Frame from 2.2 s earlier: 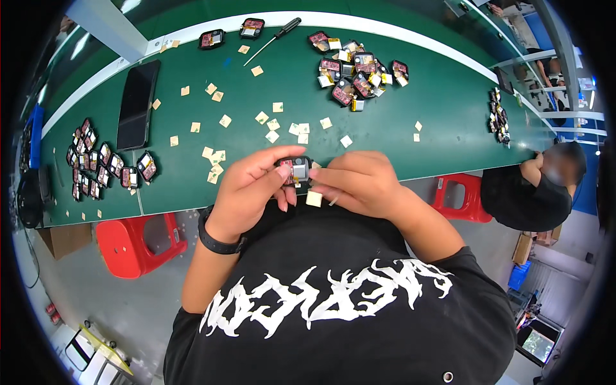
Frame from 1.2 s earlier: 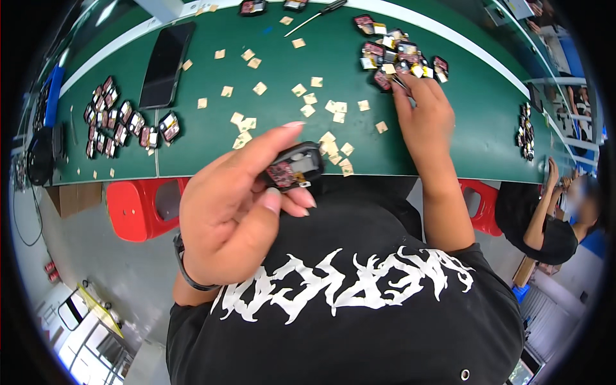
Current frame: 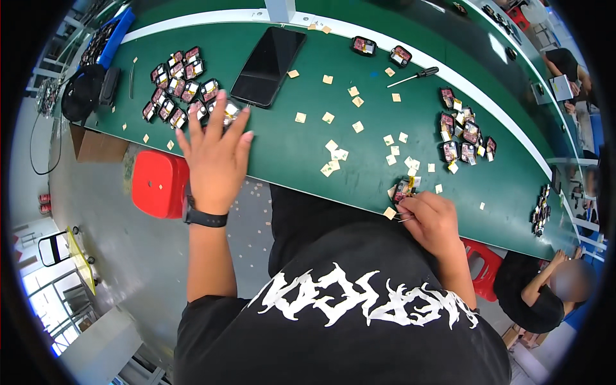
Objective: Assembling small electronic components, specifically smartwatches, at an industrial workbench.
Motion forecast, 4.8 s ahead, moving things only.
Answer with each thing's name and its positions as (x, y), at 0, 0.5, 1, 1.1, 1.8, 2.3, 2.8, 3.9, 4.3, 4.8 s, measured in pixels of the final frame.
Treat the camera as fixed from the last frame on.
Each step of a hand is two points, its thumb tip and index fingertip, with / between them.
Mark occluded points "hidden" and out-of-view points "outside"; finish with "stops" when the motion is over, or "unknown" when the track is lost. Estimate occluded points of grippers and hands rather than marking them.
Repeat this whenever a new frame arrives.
metal tweezers: (402, 218) (397, 217) (389, 232) (388, 226) (406, 189) (403, 192) (424, 198) (417, 207) (399, 193) (415, 203)
bunch of black smartwatch cases: (179, 90) (169, 76) (177, 77) stops
left hand: (248, 133)/(245, 110) (197, 85)/(193, 65) (376, 178)/(384, 156) (390, 187)/(402, 167) (392, 190)/(398, 159) (389, 188)/(397, 164) (389, 185)/(395, 164) (384, 188)/(395, 160) (385, 194)/(397, 164) (388, 189)/(396, 158)
right hand: (402, 210)/(406, 203) (399, 211)/(401, 204) (393, 223)/(399, 213) (393, 219)/(401, 208) (415, 207)/(420, 200) (410, 202)/(416, 200) (413, 201)/(417, 185) (410, 205)/(407, 203) (400, 199)/(404, 187) (409, 209)/(413, 192)

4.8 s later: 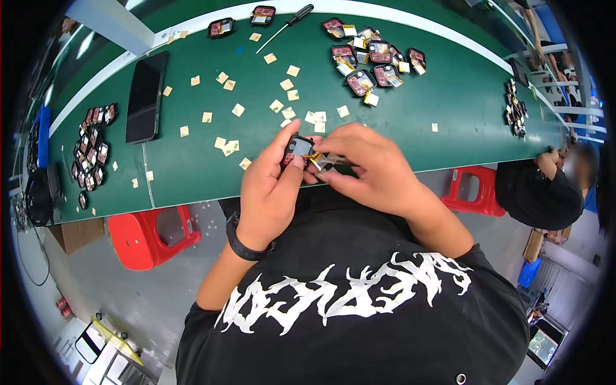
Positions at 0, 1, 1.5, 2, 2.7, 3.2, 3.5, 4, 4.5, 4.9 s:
black smartwatch case with red circuit board: (299, 151) (298, 155) (297, 156) (297, 152) (303, 160) (313, 152) (292, 148) (288, 157) (273, 166) (157, 156)
black smartphone: (146, 97) (146, 97) (146, 97) (146, 97) (146, 97) (149, 91) (156, 78) (154, 70) (152, 64) (152, 64)
metal tweezers: (333, 161) (336, 152) (334, 135) (336, 134) (342, 136) (345, 136) (326, 132) (307, 158) (292, 171) (312, 93)
left hand: (298, 158)/(296, 122) (302, 164)/(305, 130) (301, 166)/(301, 127) (302, 160)/(302, 140) (282, 167)/(300, 140) (166, 113)/(140, 98) (156, 109)/(153, 74) (141, 93)/(164, 63) (216, 136)/(216, 103) (158, 158)/(157, 149)
right hand: (331, 170)/(324, 150) (311, 164)/(312, 155) (305, 154)/(311, 145) (303, 148)/(308, 150) (312, 149)/(316, 153) (321, 144)/(328, 148) (308, 147)/(313, 148) (293, 179)/(295, 140) (281, 185)/(278, 152) (304, 116)/(310, 92)

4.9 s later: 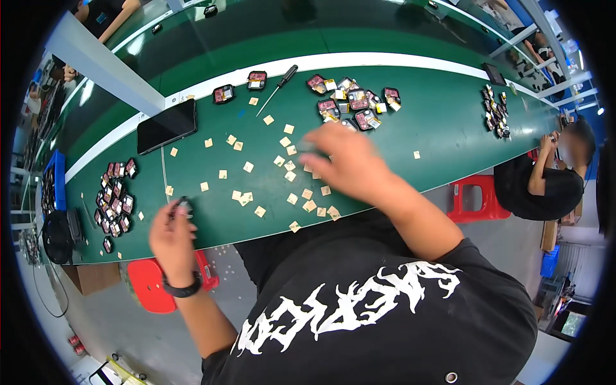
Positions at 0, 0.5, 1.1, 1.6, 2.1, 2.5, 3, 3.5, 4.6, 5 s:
black smartwatch case with red circuit board: (180, 208) (141, 204) stops
black smartwatch case with red circuit board: (328, 110) (299, 143) (303, 182) (303, 198) (307, 198) (305, 201) stops
metal tweezers: (307, 146) (303, 167) (334, 184) (317, 192) (321, 195) (330, 200) (343, 197) (334, 200) stops
left hand: (182, 210)/(179, 202) (232, 190)/(219, 174) (301, 195)/(299, 170) (306, 207)/(305, 178) (303, 206)/(305, 178) (305, 210)/(312, 182) stops
right hand: (303, 166)/(305, 145) (318, 157)/(320, 152) (334, 190)/(342, 185) (334, 195)/(337, 191) (333, 199)/(331, 192) (333, 210)/(324, 196) (333, 208)/(324, 193) (326, 210)/(322, 201) (324, 210)/(327, 208) (320, 207)/(319, 208)

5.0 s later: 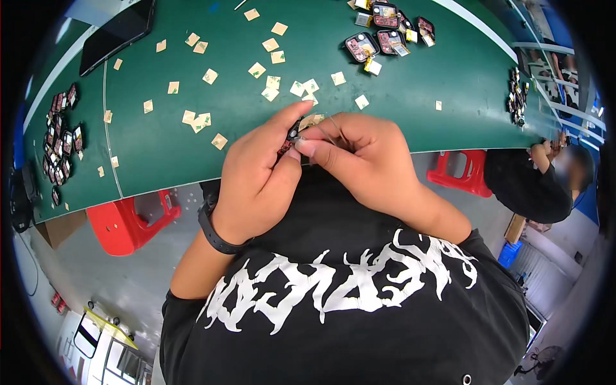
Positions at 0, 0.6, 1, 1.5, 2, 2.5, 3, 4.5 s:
black smartwatch case with red circuit board: (292, 139) (291, 139) (286, 133) (253, 162) (118, 136) (92, 132) stops
black smartwatch case with red circuit board: (362, 47) (362, 47) (362, 47) (362, 47) (361, 48) (344, 65) (291, 93) (285, 98)
metal tweezers: (334, 140) (329, 109) (323, 112) (375, 95) (379, 61) (360, 77) (353, 97) (317, 99)
left hand: (287, 148)/(306, 106) (282, 158)/(298, 103) (285, 147)/(287, 121) (238, 187)/(253, 128) (115, 141)/(112, 133) (195, 97)/(178, 74) (298, 102)/(297, 69) (287, 103)/(286, 68)
right hand: (309, 144)/(307, 146) (292, 139)/(311, 132) (295, 132)/(314, 138) (360, 82)/(374, 101) (353, 72)/(383, 46) (344, 81)/(354, 65) (341, 108)/(363, 112) (312, 109)/(311, 111)

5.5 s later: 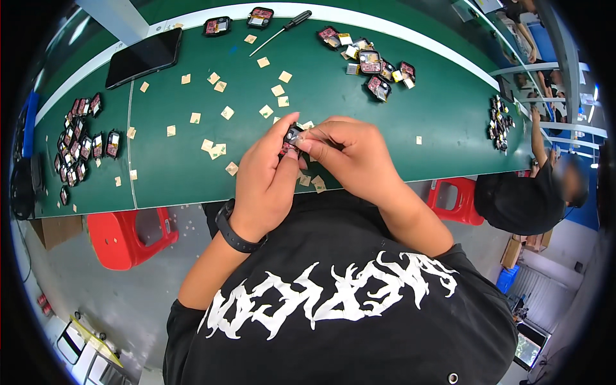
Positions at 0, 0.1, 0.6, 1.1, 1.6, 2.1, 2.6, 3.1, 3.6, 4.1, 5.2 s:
black smartwatch case with red circuit board: (294, 139) (294, 139) (297, 146) (292, 148) (295, 156) (273, 185) (230, 177) (219, 199) (120, 174) (120, 159) (120, 159)
black smartwatch case with red circuit board: (378, 89) (378, 89) (378, 89) (378, 89) (378, 89) (378, 89) (378, 89) (378, 89) (378, 89) (382, 92) (318, 142)
metal tweezers: (330, 142) (330, 139) (326, 123) (321, 126) (328, 124) (319, 152) (272, 156) (279, 260) (389, 117) (390, 90) (341, 143)
left hand: (290, 154)/(297, 115) (290, 154)/(297, 116) (290, 158)/(295, 120) (289, 163)/(292, 123) (293, 171)/(290, 128) (272, 207)/(278, 146) (224, 197)/(232, 142) (207, 215)/(210, 151) (118, 176)/(119, 160) (186, 141)/(173, 119) (318, 154)/(317, 126)
right hand: (305, 145)/(304, 141) (304, 144)/(307, 141) (301, 145)/(307, 139) (296, 147)/(303, 143) (303, 147)/(311, 145) (289, 178)/(303, 169) (256, 176)/(270, 160) (267, 222)/(248, 211) (363, 126)/(395, 132) (371, 101)/(390, 83) (351, 152)/(359, 148)

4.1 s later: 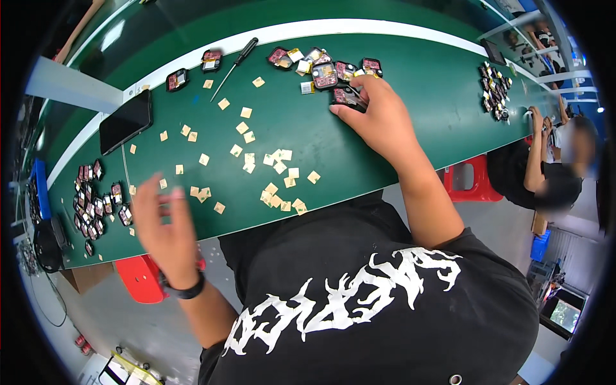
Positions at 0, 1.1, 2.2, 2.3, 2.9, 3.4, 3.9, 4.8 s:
black smartwatch case with red circuit board: (347, 97) (289, 167) (284, 168) (284, 168) (280, 172) (282, 170) (283, 177) (272, 216)
metal tweezers: (356, 92) (311, 164) (317, 173) (319, 172) (320, 168) (325, 161) (321, 146) (304, 181)
left hand: (174, 193)/(159, 177) (292, 179)/(286, 152) (284, 175)/(281, 152) (284, 174)/(282, 152) (283, 177)/(276, 159) (285, 179)/(279, 160) (282, 186)/(278, 163) (259, 220)/(273, 192)
right hand: (338, 109)/(356, 84) (322, 170)/(329, 164) (302, 183)/(300, 169) (302, 181)/(301, 169) (307, 178)/(307, 173) (300, 175)/(299, 175) (290, 172)/(305, 163) (281, 209)/(290, 200)

